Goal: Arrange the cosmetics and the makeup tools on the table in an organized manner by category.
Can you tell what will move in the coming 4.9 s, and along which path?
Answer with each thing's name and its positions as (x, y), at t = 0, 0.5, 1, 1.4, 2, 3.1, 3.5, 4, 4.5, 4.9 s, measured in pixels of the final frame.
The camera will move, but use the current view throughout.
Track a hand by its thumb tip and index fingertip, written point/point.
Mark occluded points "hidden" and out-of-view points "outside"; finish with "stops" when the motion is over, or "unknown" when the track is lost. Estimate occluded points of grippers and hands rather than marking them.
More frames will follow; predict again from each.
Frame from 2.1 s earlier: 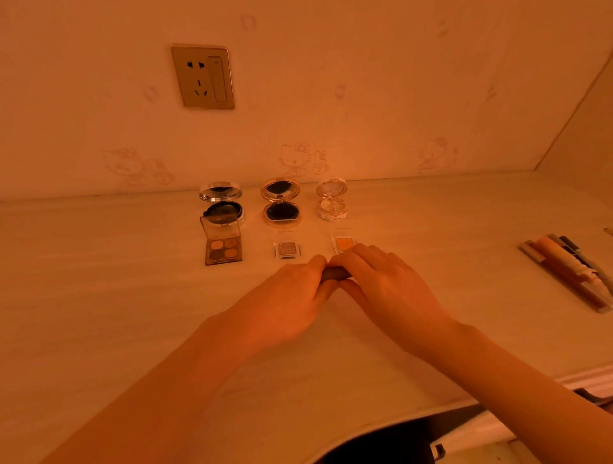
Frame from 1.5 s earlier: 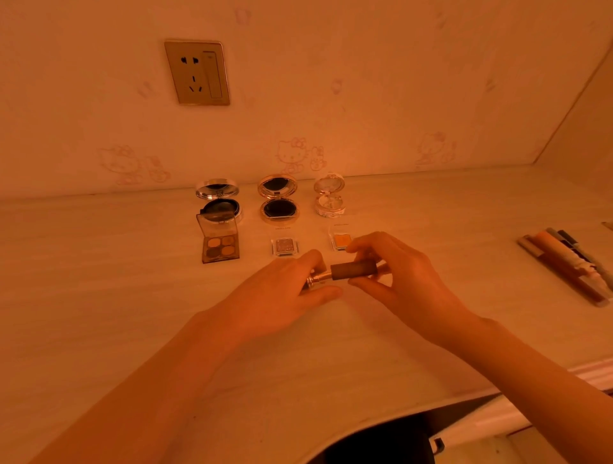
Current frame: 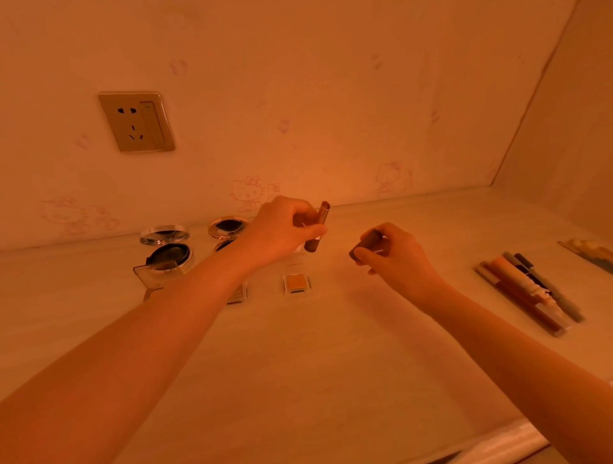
brown and gold lipstick: (317, 228) (330, 225) (325, 226) stops
brown lipstick cap: (365, 247) (346, 229) (338, 229) stops
black lipstick: (523, 270) (523, 270) (523, 270) (523, 270) (523, 270) (525, 270) (524, 251) (515, 235) (418, 264) (334, 306)
black lipstick cap: (537, 281) (537, 281) (537, 281) (537, 281) (537, 281) (537, 282) (536, 265) (532, 247) (442, 268) (356, 301)
left hand: (327, 227)/(324, 225) (333, 228)/(327, 225) (330, 229)/(325, 224) (324, 231)/(320, 226) (324, 209)/(319, 194) (517, 256)/(509, 265) (528, 244)/(516, 250) (522, 233)/(509, 230) (427, 273)/(431, 253) (355, 310)/(354, 300)
right hand: (354, 249)/(361, 238) (342, 235)/(344, 215) (336, 235)/(338, 221) (332, 235)/(335, 226) (365, 236)/(365, 219) (547, 286)/(534, 275) (550, 274)/(539, 259) (536, 252)/(526, 241) (449, 271)/(443, 258) (354, 307)/(343, 290)

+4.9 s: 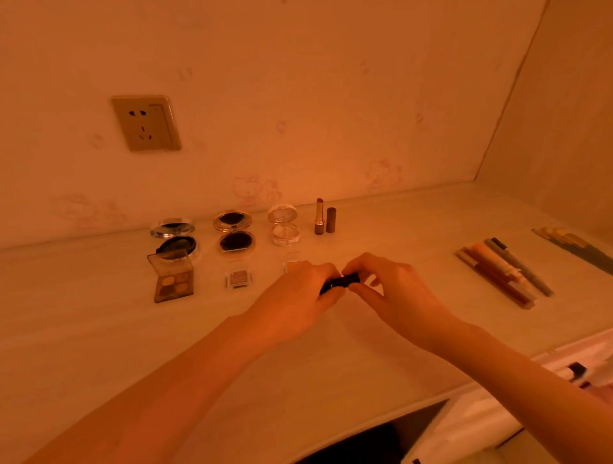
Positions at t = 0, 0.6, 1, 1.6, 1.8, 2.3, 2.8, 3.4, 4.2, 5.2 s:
black lipstick: (329, 284) (263, 317) (252, 308) (245, 293) (267, 298) (325, 238) (324, 238) (325, 235) hidden (325, 233)
black lipstick cap: (349, 279) (276, 312) (281, 297) (294, 292) (309, 283) (349, 244) (340, 238) (337, 233) hidden (336, 233)
left hand: (348, 287)/(347, 280) (271, 313)/(271, 306) (265, 312)/(267, 304) (255, 296)/(256, 291) (275, 293)/(274, 288) (330, 232)/(328, 227) (325, 233)/(325, 230) (325, 228)/(323, 226) (360, 228)/(359, 215) (480, 244)/(469, 245)
right hand: (347, 284)/(337, 270) (272, 317)/(262, 305) (281, 298)/(272, 288) (294, 292)/(286, 281) (305, 280)/(298, 262) (344, 244)/(348, 235) (337, 239)/(340, 230) (336, 237)/(337, 227) (418, 254)/(413, 242) (513, 269)/(517, 270)

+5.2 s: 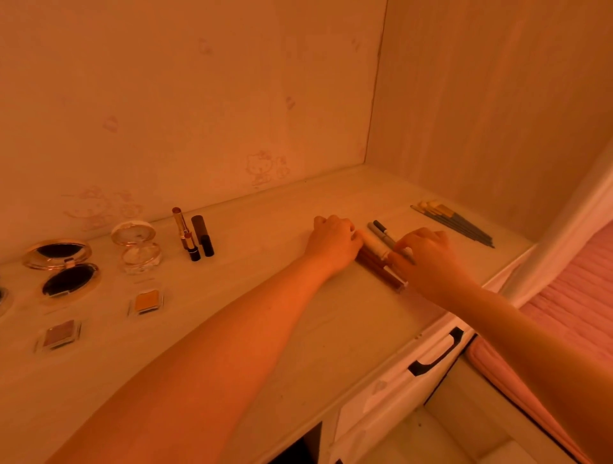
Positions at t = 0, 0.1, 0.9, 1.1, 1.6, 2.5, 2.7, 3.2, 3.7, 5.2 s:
peach lip gloss with bunny cap: (379, 249) (379, 249) (375, 222) (349, 224) (248, 271) (61, 332) (60, 344) (57, 360) (61, 357) (65, 357)
left hand: (359, 231)/(352, 232) (362, 236)/(356, 236) (349, 195)/(338, 199) (323, 207)/(309, 206) (225, 286)/(228, 269) (79, 355)/(63, 333) (74, 359)/(70, 338) (85, 380)/(68, 359) (87, 378)/(71, 358) (87, 376)/(74, 354)
right hand: (388, 253)/(394, 251) (387, 252)/(392, 253) (385, 227)/(386, 224) (365, 228)/(363, 223) (270, 266)/(262, 252) (77, 316)/(91, 283) (52, 333)/(73, 317) (44, 361)/(59, 344) (49, 355)/(53, 318) (58, 358)/(72, 302)

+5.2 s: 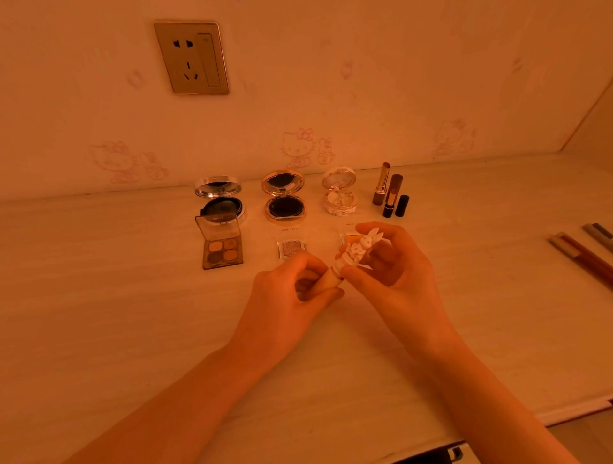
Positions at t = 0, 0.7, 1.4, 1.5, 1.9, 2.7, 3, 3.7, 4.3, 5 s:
peach lip gloss with bunny cap: (339, 270) (339, 270) (340, 271) (339, 271) (340, 271) (348, 269) (358, 270) (421, 266) (417, 254) (390, 248)
left hand: (344, 290)/(333, 269) (344, 290)/(333, 269) (346, 291)/(333, 270) (345, 292)/(334, 271) (345, 291)/(334, 270) (346, 295)/(337, 272) (351, 297)/(345, 271) (429, 307)/(420, 265) (451, 284)/(428, 249) (427, 277)/(409, 248)
right hand: (337, 269)/(353, 226) (339, 265)/(353, 231) (343, 259)/(358, 231) (344, 261)/(356, 232) (341, 262)/(357, 235) (363, 254)/(375, 222) (379, 239)/(379, 219) (421, 217)/(407, 210) (393, 221)/(395, 214) (368, 222)/(371, 211)

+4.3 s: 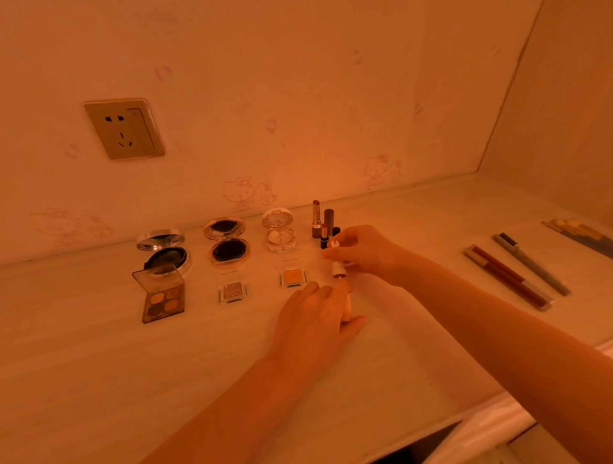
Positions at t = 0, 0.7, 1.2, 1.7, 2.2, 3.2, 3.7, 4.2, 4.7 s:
peach lip gloss with bunny cap: (341, 282) (322, 279) stops
slim dark lip gloss with gold cap: hidden hidden hidden (477, 255) (503, 277) (481, 268) (389, 257) (301, 256) (244, 282)
left hand: (370, 307)/(352, 276) (351, 303)/(338, 277) (352, 301)/(345, 274) (426, 265)/(427, 257) (471, 247)/(462, 236) (443, 234)/(439, 231) (363, 220)/(363, 222) (307, 259)/(307, 248) (251, 279)/(249, 264)
right hand: (322, 254)/(326, 247) (303, 256)/(308, 245) (331, 247)/(329, 238) (473, 278)/(464, 266) (522, 292)/(521, 282) (493, 291)/(496, 275) (409, 299)/(408, 283) (325, 304)/(324, 287) (280, 315)/(271, 299)

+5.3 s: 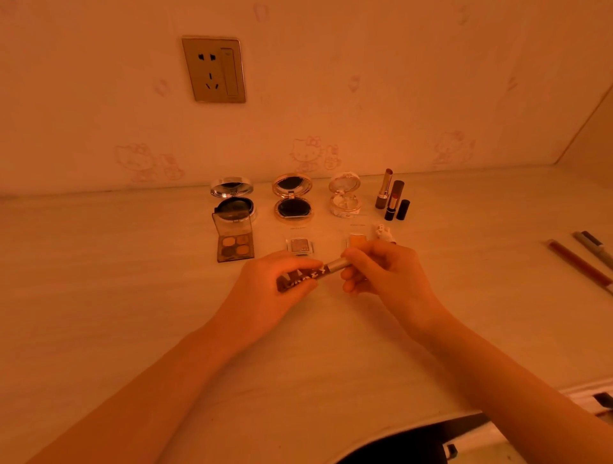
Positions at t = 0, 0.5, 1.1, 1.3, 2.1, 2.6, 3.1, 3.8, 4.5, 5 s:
slim dark lip gloss with gold cap: (319, 272) (316, 269) (318, 270) (318, 270) (318, 270) (318, 270) (318, 270) (318, 267) (324, 261) (383, 271)
left hand: (316, 282)/(326, 255) (311, 277)/(314, 255) (309, 276)/(311, 258) (309, 273)/(312, 257) (309, 276)/(313, 258) (307, 276)/(312, 258) (307, 275)/(311, 257) (306, 272)/(310, 253) (306, 271)/(315, 248) (379, 302)/(384, 280)
right hand: (346, 251)/(340, 255) (354, 257)/(346, 253) (346, 269)/(341, 261) (354, 254)/(347, 256) (349, 260)/(348, 252) (353, 258)/(344, 261) (350, 266)/(343, 261) (353, 254)/(348, 251) (377, 247)/(371, 235) (423, 222)/(414, 207)

